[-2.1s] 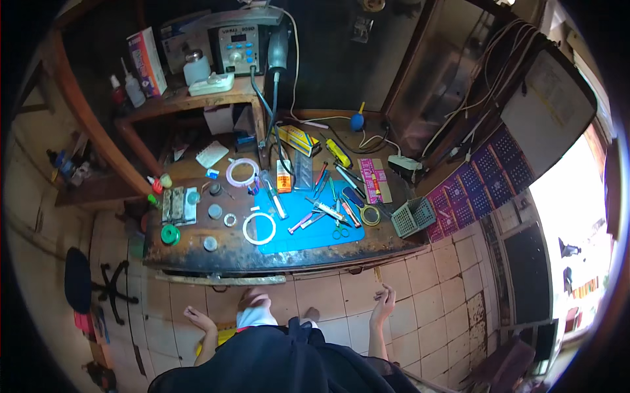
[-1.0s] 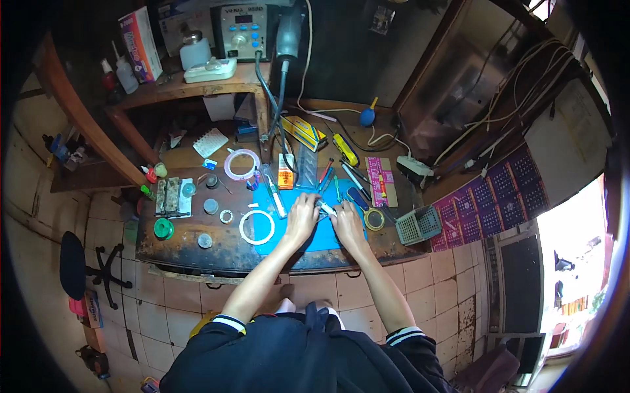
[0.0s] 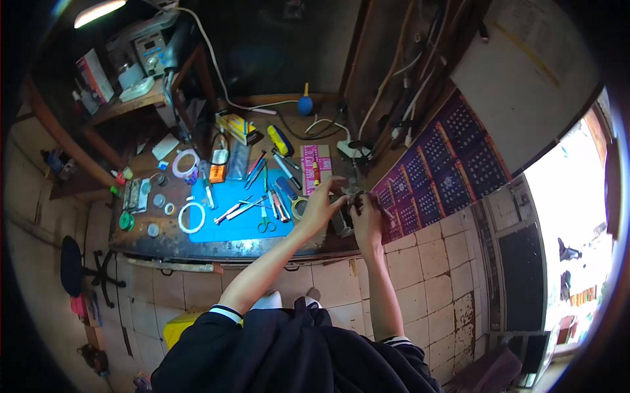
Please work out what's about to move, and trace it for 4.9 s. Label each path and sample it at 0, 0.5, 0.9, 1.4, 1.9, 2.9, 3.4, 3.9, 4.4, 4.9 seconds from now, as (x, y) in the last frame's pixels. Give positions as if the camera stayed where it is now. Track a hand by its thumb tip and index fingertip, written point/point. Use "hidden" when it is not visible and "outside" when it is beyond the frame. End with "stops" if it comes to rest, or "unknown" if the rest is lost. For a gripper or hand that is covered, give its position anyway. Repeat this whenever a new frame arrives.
orange and white pen-shaped tool: (281, 206) (281, 206) (281, 206) (285, 198) (286, 195) (364, 208) hidden hidden hidden hidden
gold-rimmed magnifying glass: (298, 204) (298, 204) (298, 204) (298, 204) (298, 204) (298, 204) (298, 204) (298, 204) (302, 205) (314, 194)
left hand: (348, 199)/(342, 179) (262, 201)/(259, 191) (279, 207)/(272, 200) (288, 206)/(285, 201) (285, 204)/(282, 197) (354, 211)/(351, 196) (311, 188)/(309, 179) (286, 201)/(291, 188) (292, 198)/(299, 190) (298, 196)/(305, 180)
right hand: (352, 207)/(359, 197) (323, 212)/(321, 202) (290, 208)/(293, 201) (293, 207)/(294, 202) (290, 205)/(293, 200) (366, 216)/(375, 211) (360, 203)/(364, 196) (298, 217)/(311, 198) (301, 217)/(314, 196) (315, 212)/(328, 180)

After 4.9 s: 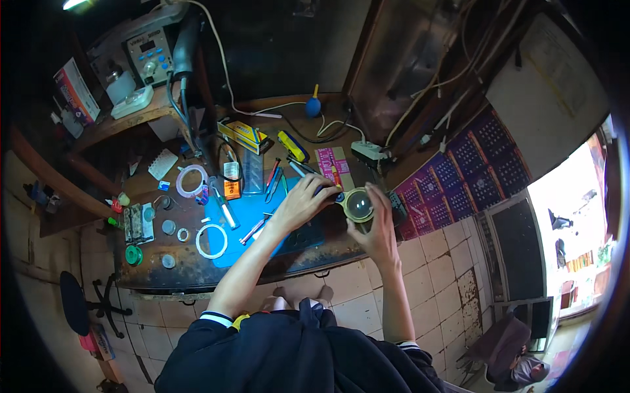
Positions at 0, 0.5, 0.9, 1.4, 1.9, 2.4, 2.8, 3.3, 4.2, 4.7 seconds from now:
gold-rimmed magnifying glass: (354, 203) (419, 195) (397, 195) (396, 201) stops
slim silver blade tool: (304, 210) (304, 210) (304, 210) (304, 210) (304, 210) (307, 208) (321, 204) (392, 207) hidden hidden
thin metal pick: (284, 218) (284, 218) (284, 218) (284, 218) (284, 218) (289, 221) (289, 211) (371, 201) hidden hidden
silver craft knife with dark tip: (265, 225) (265, 225) (265, 225) (265, 225) (265, 225) (265, 225) (265, 225) (265, 225) (265, 225) (279, 216)
left hand: (330, 205)/(339, 189) (398, 213)/(398, 193) (385, 214)/(381, 196) (373, 212)/(374, 198) (279, 218)/(278, 208) (280, 218)/(281, 212) (295, 210)/(293, 205) (367, 201)/(363, 191) (341, 211)/(340, 205) (276, 228)/(273, 216)
right hand: (353, 220)/(369, 188) (417, 211)/(439, 187) (397, 208)/(409, 185) (398, 213)/(405, 193) (314, 216)/(312, 208) (310, 217)/(312, 206) (323, 219)/(327, 210) (387, 215)/(393, 205) (398, 217)/(403, 205) (291, 226)/(298, 217)

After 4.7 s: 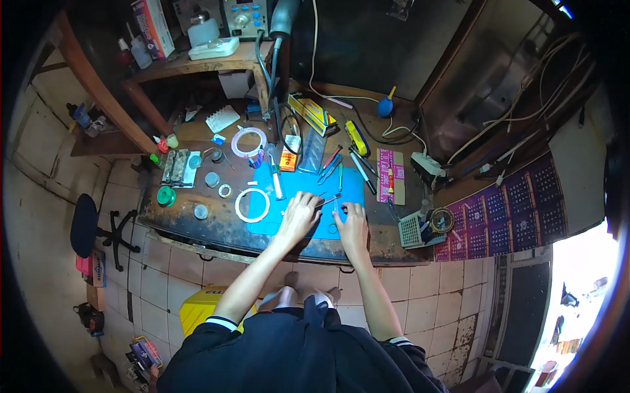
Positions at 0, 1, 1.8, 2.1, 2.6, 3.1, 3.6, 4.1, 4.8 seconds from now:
small green-handled scissors: (335, 222) (372, 219) (436, 230) hidden hidden hidden hidden hidden hidden
silver craft knife with dark tip: (327, 201) (353, 187) (422, 222) hidden hidden hidden hidden hidden hidden
pink precision screwdriver: (293, 207) (293, 207) (293, 207) (293, 207) (304, 202) (306, 203) (335, 190) (423, 211) (418, 225)
green tweezers: (341, 178) (341, 178) (341, 178) (341, 178) (341, 178) (343, 178) (368, 185) (439, 223) (437, 227)
left hand: (320, 211)/(321, 199) (348, 192)/(347, 186) (421, 223)/(423, 213) (402, 217)/(404, 208) (299, 208)/(298, 196) (301, 207)/(302, 200) (335, 198)/(336, 186) (423, 221)/(423, 208) (418, 228)/(421, 214)
right hand: (335, 214)/(343, 208) (369, 219)/(371, 215) (433, 233)/(437, 229) (437, 230)/(440, 222) (338, 193)/(341, 188) (343, 189)/(350, 183) (370, 203)/(368, 197) (429, 239)/(429, 230) (430, 238)/(435, 236)

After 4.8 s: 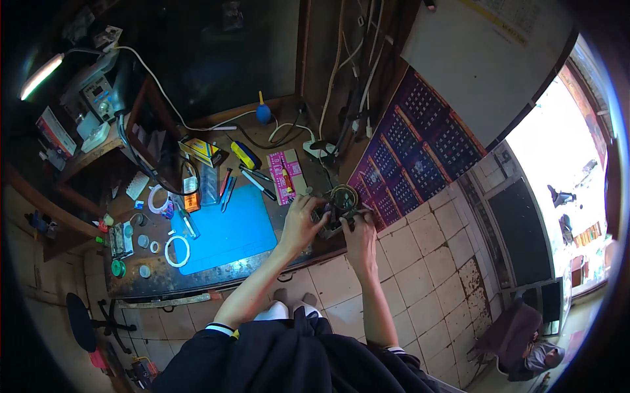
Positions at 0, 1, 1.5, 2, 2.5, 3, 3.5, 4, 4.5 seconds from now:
white marker with black cap: (258, 185) (258, 185) (258, 185) (263, 192) (261, 196) (286, 189) (367, 216) (348, 211) hidden
slim black hand tool: (257, 174) (257, 174) (257, 174) (260, 182) (259, 184) (264, 159) (330, 195) (332, 203) hidden
left hand: (326, 214)/(323, 200) (244, 198)/(240, 192) (257, 183)/(258, 172) (258, 184)/(261, 174) (257, 191)/(258, 181) (270, 171)/(268, 161) (342, 204)/(341, 191) (340, 212)/(341, 198) (261, 176)/(257, 168)
right hand: (344, 219)/(351, 215) (272, 208)/(273, 200) (271, 199)/(277, 191) (273, 201)/(278, 196) (273, 203)/(276, 197) (308, 197)/(318, 189) (380, 214)/(390, 208) (350, 211)/(356, 198) (320, 209)/(320, 195)

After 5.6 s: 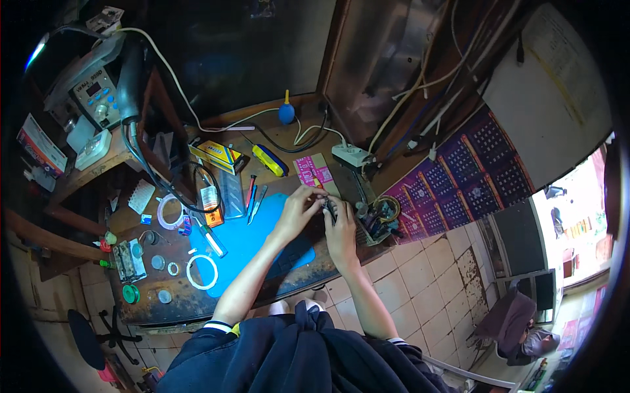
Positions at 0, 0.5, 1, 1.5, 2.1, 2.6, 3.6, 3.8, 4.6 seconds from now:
dark metal tweezers: (329, 206) (394, 211) (386, 216) hidden hidden hidden hidden hidden hidden
yellow and red screwdriver: (318, 184) (318, 184) (318, 184) (318, 184) (318, 192) (361, 199) (374, 215) (375, 220) (375, 220)
left hand: (322, 202)/(322, 193) (383, 213)/(387, 202) (374, 214)/(377, 205) (309, 188)/(310, 182) (315, 192)/(314, 185) (360, 199)/(359, 187) (361, 218)/(357, 212) (342, 225)/(337, 220) (252, 225)/(247, 218)
right hand: (328, 212)/(331, 199) (392, 219)/(401, 207) (397, 219)/(401, 211) (316, 203)/(317, 190) (322, 203)/(322, 191) (365, 217)/(372, 203) (392, 226)/(395, 216) (398, 231)/(402, 223) (266, 217)/(260, 206)

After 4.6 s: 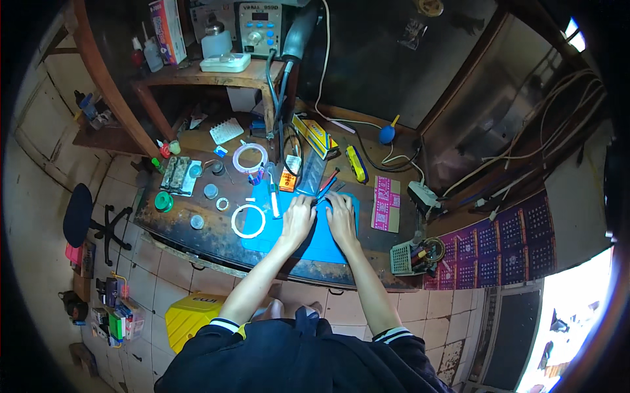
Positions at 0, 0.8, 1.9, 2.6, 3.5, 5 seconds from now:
blue precision screwdriver: (327, 188) (331, 185) (420, 225) (418, 243) (413, 250) hidden
black pointed tweezers: (334, 193) (347, 207) (457, 256) (448, 253) (435, 253) hidden
left hand: (314, 208)/(313, 200) (322, 199)/(320, 193) (417, 236)/(418, 224) (409, 242)/(414, 234) (406, 249)/(412, 243) (322, 189)/(321, 183)
right hand: (328, 208)/(329, 196) (350, 211)/(352, 208) (451, 261)/(458, 252) (445, 257)/(451, 248) (438, 258)/(434, 247) (333, 187)/(335, 180)

